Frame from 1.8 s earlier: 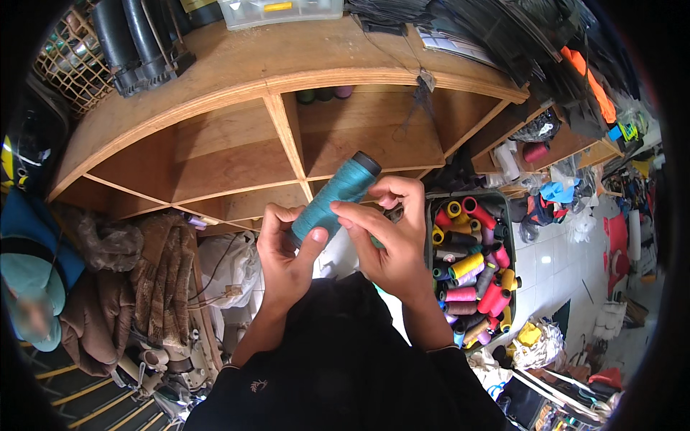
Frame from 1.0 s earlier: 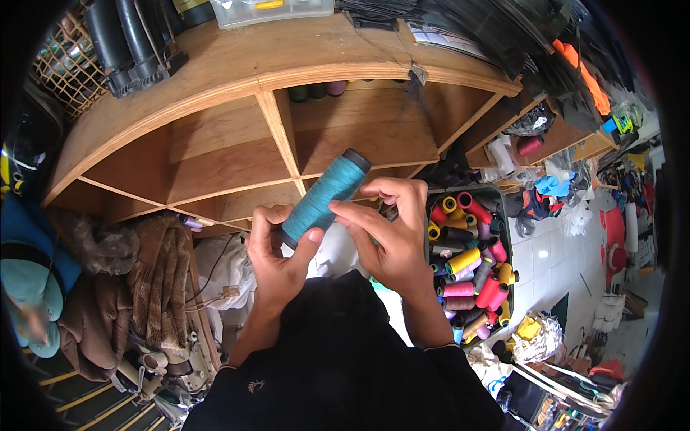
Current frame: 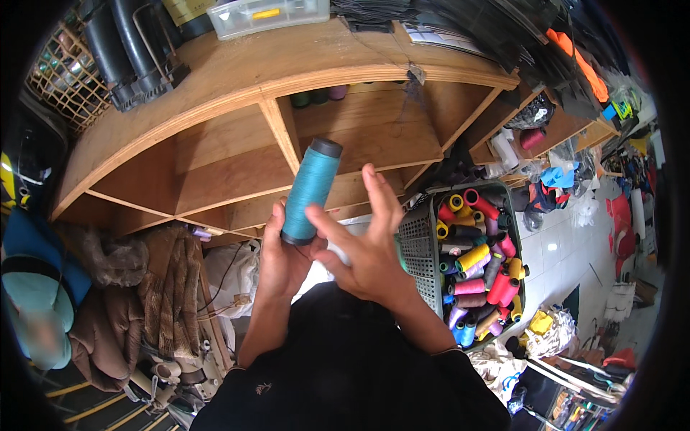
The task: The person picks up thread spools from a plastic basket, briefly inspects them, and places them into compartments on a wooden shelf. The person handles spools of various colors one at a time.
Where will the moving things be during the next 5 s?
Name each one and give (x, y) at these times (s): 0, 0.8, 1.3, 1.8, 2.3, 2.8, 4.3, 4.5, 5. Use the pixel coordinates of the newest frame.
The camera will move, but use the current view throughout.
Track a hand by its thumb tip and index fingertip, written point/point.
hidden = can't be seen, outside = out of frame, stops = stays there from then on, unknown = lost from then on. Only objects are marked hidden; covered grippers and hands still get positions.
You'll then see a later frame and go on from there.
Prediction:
teal thread spool: (312, 192) (307, 195) (301, 189) (305, 185) (364, 201) (358, 193) (379, 96) (369, 82) (359, 81)
left hand: (266, 202)/(303, 203) (275, 205)/(320, 206) (280, 208)/(322, 209) (289, 206)/(323, 203) (344, 237)/(317, 208) (345, 232)/(320, 216) (369, 118)/(366, 100) (364, 96)/(361, 83) (359, 89)/(350, 80)
right hand: (324, 245)/(321, 198) (337, 233)/(340, 167) (339, 219)/(342, 169) (341, 220)/(341, 195) (348, 222)/(354, 181) (369, 218)/(367, 207) (371, 109)/(376, 99) (383, 72)/(368, 72) (366, 73)/(359, 65)

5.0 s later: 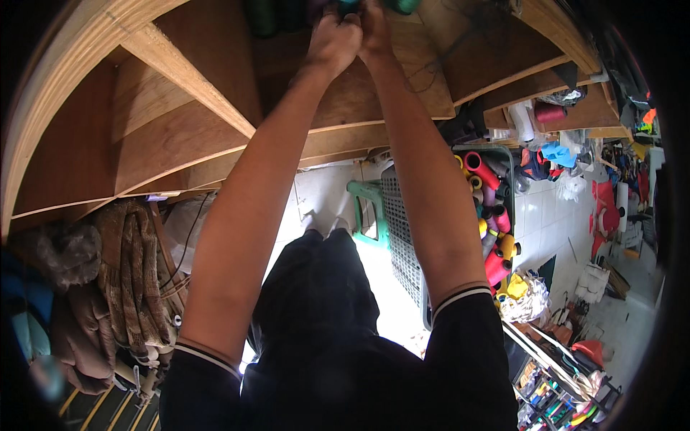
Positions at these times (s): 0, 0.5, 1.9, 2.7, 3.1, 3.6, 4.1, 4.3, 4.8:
yellow thread spool: (482, 228) (482, 228) (487, 242) (491, 199) (488, 189) stops
dusty purple thread spool: (471, 243) (471, 243) (471, 243) (471, 243) (471, 243) (470, 237) (485, 213) stops
left hand: (348, 15)/(335, 4) (365, 47)/(353, 29) (307, 233)/(298, 217) (264, 255)/(260, 256) (270, 259)/(268, 261) (272, 264)/(268, 265) (274, 253)/(270, 255) (275, 262)/(273, 266) (275, 258)/(271, 258)
right hand: outside (383, 23)/(387, 13) (448, 245)/(483, 222) (471, 201)/(498, 192) (466, 207)/(494, 195) (446, 248)/(477, 215) (478, 224)/(495, 202) (489, 226)/(492, 212) (482, 209)/(482, 200)

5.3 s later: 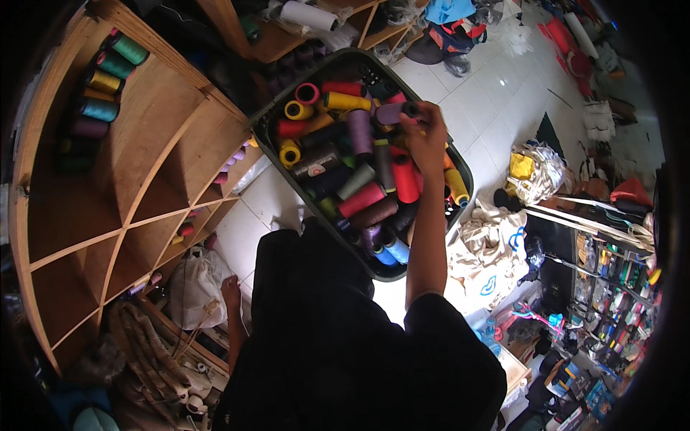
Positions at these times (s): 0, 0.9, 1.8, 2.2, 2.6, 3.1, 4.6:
lavender thread spool: (395, 112) (151, 240) (124, 246) (111, 242) (121, 248) (116, 237) (129, 230)
left hand: (234, 274)/(234, 273) (207, 251)/(165, 246) (187, 269)/(148, 263) (171, 276)/(135, 267) (195, 274)/(145, 272) (165, 276)/(134, 269) (117, 285)/(140, 261)
right hand: (402, 117)/(414, 104) (203, 263)/(176, 252) (193, 258)/(191, 255) (200, 235)/(195, 228) (179, 247)/(149, 252) (209, 217)/(202, 212) (181, 250)/(186, 246)

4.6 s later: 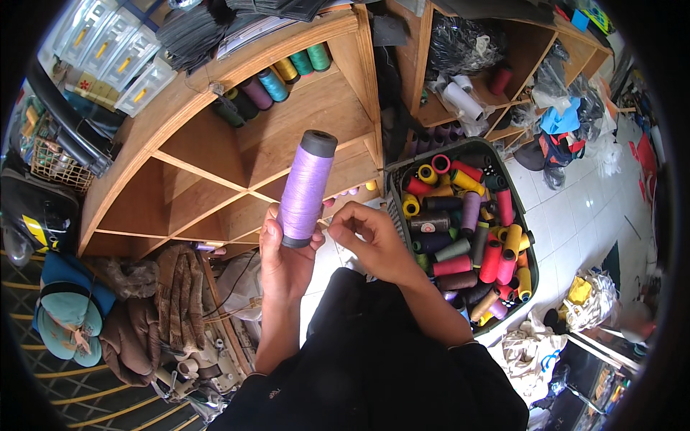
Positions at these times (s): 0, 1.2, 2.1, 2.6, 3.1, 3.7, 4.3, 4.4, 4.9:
lavender thread spool: (305, 189) (295, 186) (319, 189) (329, 192) (322, 189) (333, 185) stops
left hand: (260, 221)/(287, 218) (277, 214)/(314, 201) (287, 204)/(334, 197) (286, 207)/(332, 201) (285, 205)/(330, 201) (296, 211)/(324, 206) (308, 221)/(326, 209) (316, 227)/(325, 209) (317, 239)/(316, 212)
right hand: (333, 229)/(335, 229) (443, 182)/(447, 161) (385, 203)/(389, 206) (349, 224)/(353, 205) (397, 213)/(399, 213) (393, 228)/(401, 205) (349, 239)/(355, 234) (349, 244)/(355, 239) (352, 237)/(357, 232)

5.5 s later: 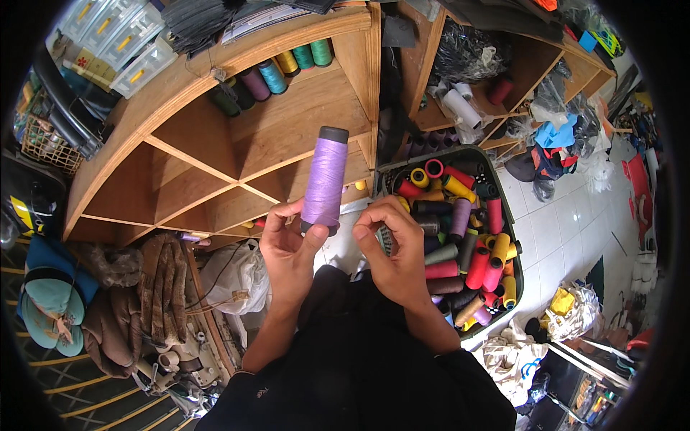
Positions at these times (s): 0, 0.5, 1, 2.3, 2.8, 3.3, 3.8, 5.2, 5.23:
lavender thread spool: (325, 181) (315, 178) (328, 185) (296, 181) (335, 178) (345, 156) (300, 67) (302, 67) (305, 66)
left hand: (324, 229)/(305, 206) (324, 223)/(297, 209) (297, 219)/(309, 205) (270, 209)/(310, 196) (326, 214)/(318, 189) (334, 190)/(325, 162) (305, 88)/(301, 80) (276, 77)/(270, 72) (281, 78)/(274, 72)
right hand: (357, 230)/(361, 225) (352, 224)/(358, 222) (339, 228)/(343, 224) (387, 201)/(391, 204) (346, 220)/(359, 182) (330, 176)/(345, 151) (308, 78)/(310, 69) (297, 80)/(303, 67) (301, 79)/(307, 66)

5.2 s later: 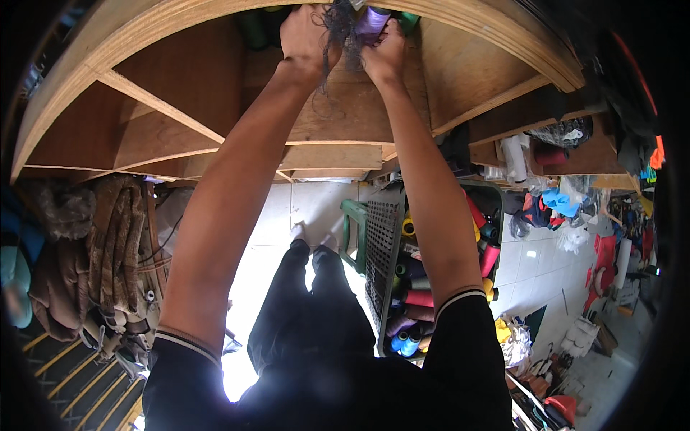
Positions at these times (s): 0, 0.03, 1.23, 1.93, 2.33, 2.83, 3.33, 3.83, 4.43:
teal thread spool: hidden hidden (289, 94) (367, 28) (360, 23) stops
lavender thread spool: (372, 24) (376, 24) (333, 24) stops
left hand: (332, 21)/(326, 12) (337, 24)/(332, 14) (299, 96)/(267, 76) (309, 110)/(300, 111) (299, 113)/(292, 116) (298, 88)/(291, 86) (294, 62)/(287, 60) (328, 226)/(357, 217) (322, 266)/(321, 245)
right hand: (355, 35)/(369, 24) (360, 36)/(375, 25) (326, 103)/(340, 54) (353, 38)/(372, 28) (352, 33)/(356, 22) (354, 44)/(369, 37) (337, 52)/(339, 43) (345, 256)/(351, 207) (377, 269)/(369, 261)

